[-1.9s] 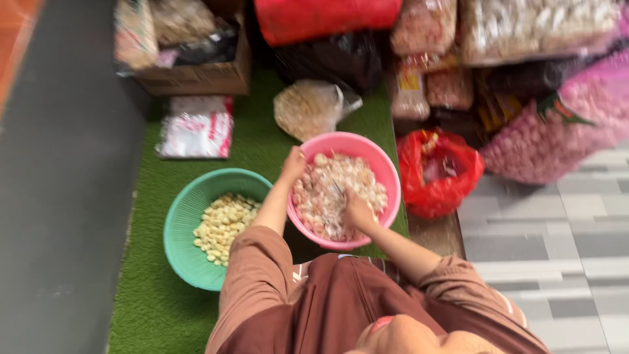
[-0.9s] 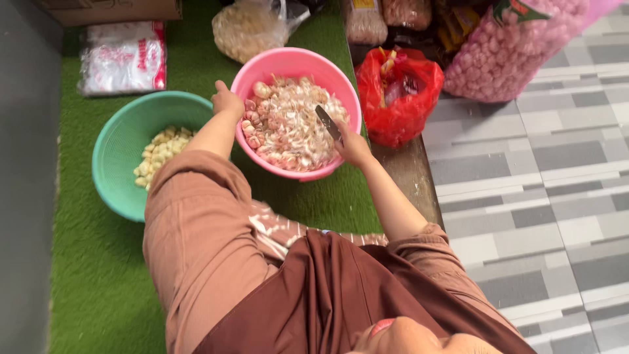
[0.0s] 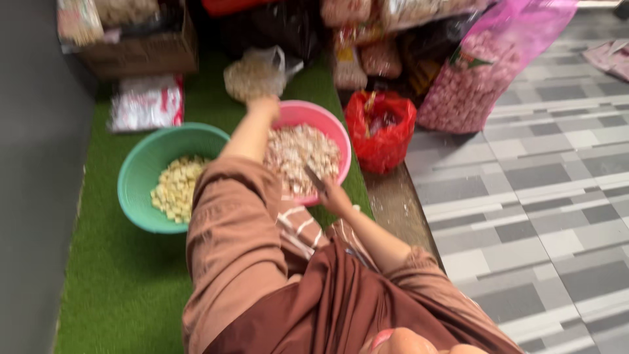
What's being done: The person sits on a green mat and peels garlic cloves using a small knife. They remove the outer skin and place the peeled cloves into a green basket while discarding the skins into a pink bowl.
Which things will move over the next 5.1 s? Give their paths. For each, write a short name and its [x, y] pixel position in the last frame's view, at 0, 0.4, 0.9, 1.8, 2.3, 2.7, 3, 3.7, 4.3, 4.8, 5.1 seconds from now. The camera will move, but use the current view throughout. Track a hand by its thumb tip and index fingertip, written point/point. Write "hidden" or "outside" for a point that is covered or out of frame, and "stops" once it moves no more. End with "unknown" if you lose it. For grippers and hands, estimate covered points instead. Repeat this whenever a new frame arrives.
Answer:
pink plastic bowl: [300, 152] [298, 141] [298, 149] [294, 144] [294, 149] [289, 151] [283, 146] [291, 149] stops
small knife: [316, 179] [316, 167] [318, 182] [234, 144] [235, 145] [319, 131] [342, 139] [337, 163] [293, 144] [297, 142] [289, 149]
garlic clove: hidden hidden hidden [221, 199] [227, 210] [224, 207] [242, 190] [252, 164] [283, 158] stops
left hand: [276, 114]/[276, 103] [285, 168]/[284, 155] [263, 185]/[262, 174] [229, 198]/[227, 193] [234, 214]/[232, 210] [233, 206]/[231, 208] [248, 193]/[243, 188] [261, 166]/[260, 161] [286, 166]/[284, 158] [286, 161]/[285, 156] [287, 164]/[283, 164]
right hand: [317, 187]/[319, 174] [315, 178]/[320, 171] [314, 183]/[313, 175] [229, 160]/[243, 132] [231, 162]/[244, 137] [325, 146]/[325, 138] [337, 153]/[350, 137] [328, 176]/[341, 160] [287, 161]/[288, 155] [289, 159]/[290, 158] [285, 163]/[288, 161]

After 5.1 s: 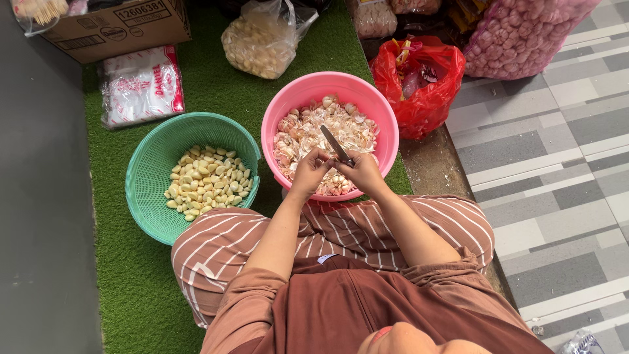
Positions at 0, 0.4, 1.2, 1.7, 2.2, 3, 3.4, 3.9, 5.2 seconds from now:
small knife: [336, 146] [342, 137] [328, 148] [332, 146] [326, 154] [329, 162] [336, 154] [328, 156] [326, 153]
left hand: [333, 161]/[328, 162] [327, 156]/[326, 157] [323, 154]/[321, 153] [324, 157]/[325, 154] [326, 157]/[325, 150] [324, 161]/[327, 156] [330, 161]/[328, 156] [328, 160]/[326, 155] [332, 163]/[325, 155]

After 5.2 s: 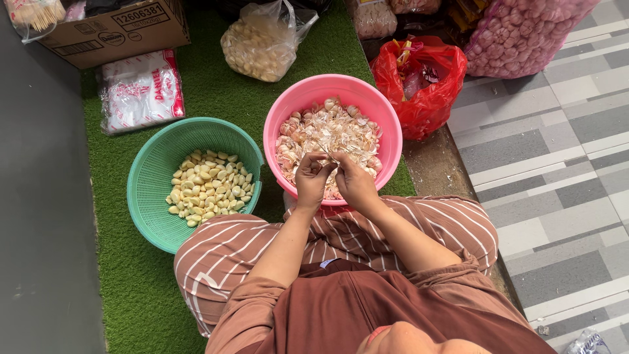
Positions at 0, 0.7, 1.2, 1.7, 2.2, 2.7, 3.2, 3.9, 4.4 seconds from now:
small knife: [328, 155] [341, 152] [329, 153] [350, 137] [346, 144] [345, 157] [342, 162] [367, 165] [363, 155]
green plastic basket: [195, 184] [195, 184] [195, 184] [195, 184] [195, 184] [195, 184] [206, 184] [205, 177] [208, 172]
garlic clove: [328, 161] [331, 160] [330, 159] [320, 150] hidden hidden hidden hidden hidden
left hand: [334, 165]/[327, 157] [332, 165]/[330, 155] [333, 163]/[331, 155] [313, 152]/[316, 148] [232, 136]/[218, 139] [259, 134]/[255, 143] [273, 150]/[263, 154] [273, 160]/[266, 158] [313, 107]/[310, 99]
right hand: [339, 173]/[335, 155] [343, 166]/[345, 154] [343, 170]/[340, 155] [356, 157]/[354, 148] [348, 157]/[355, 156] [345, 165]/[352, 155] [346, 174]/[348, 154] [368, 184]/[372, 158] [363, 173]/[368, 152]

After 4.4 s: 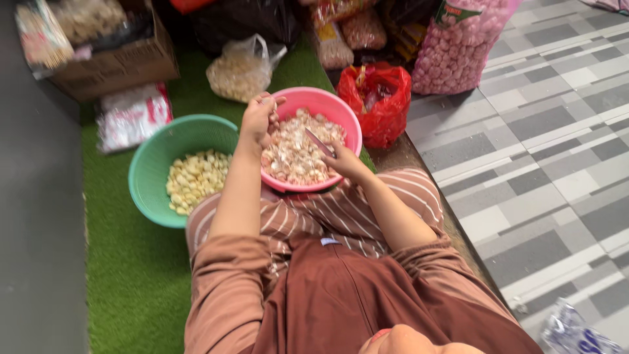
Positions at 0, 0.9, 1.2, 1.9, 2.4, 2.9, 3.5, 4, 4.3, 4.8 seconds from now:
small knife: [320, 144] [307, 125] [295, 121] [292, 133] [285, 141] [313, 133] [289, 144] [295, 145] [302, 133] [290, 143]
garlic clove: [270, 100] [290, 135] [290, 134] [287, 145] [287, 147] [292, 149] [291, 151] [293, 151] [294, 150] [288, 151]
left hand: [271, 101]/[269, 95] [297, 137]/[293, 126] [294, 141]/[289, 132] [292, 150]/[285, 142] [286, 146]/[291, 145] [292, 153]/[298, 145] [294, 152]/[290, 148] [294, 151]/[295, 151] [297, 154]/[296, 148] [292, 152]/[289, 148]
right hand: [321, 158]/[325, 142] [311, 143]/[307, 131] [302, 139]/[296, 130] [296, 152]/[293, 144] [297, 154]/[296, 143] [318, 137]/[317, 132] [301, 158]/[296, 140] [301, 154]/[299, 143] [305, 149]/[304, 141] [303, 158]/[298, 144]

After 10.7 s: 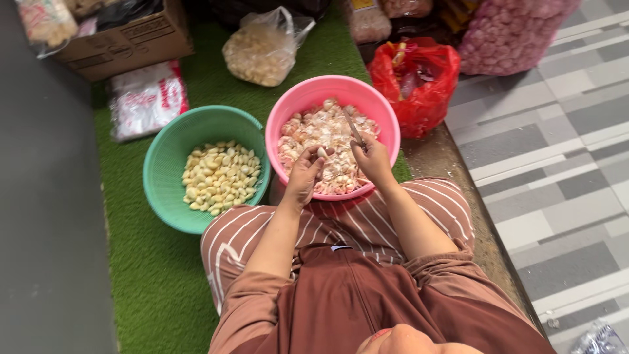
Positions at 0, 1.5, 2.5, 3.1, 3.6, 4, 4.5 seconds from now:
small knife: [354, 130] [317, 153] [326, 133] [308, 146] [312, 146] [327, 136] [308, 148]
right hand: [354, 144]/[353, 138] [334, 174]/[328, 155] [334, 153]/[330, 140] [324, 164]/[320, 148] [328, 164]/[323, 146] [331, 152]/[331, 138] [324, 163]/[319, 149]

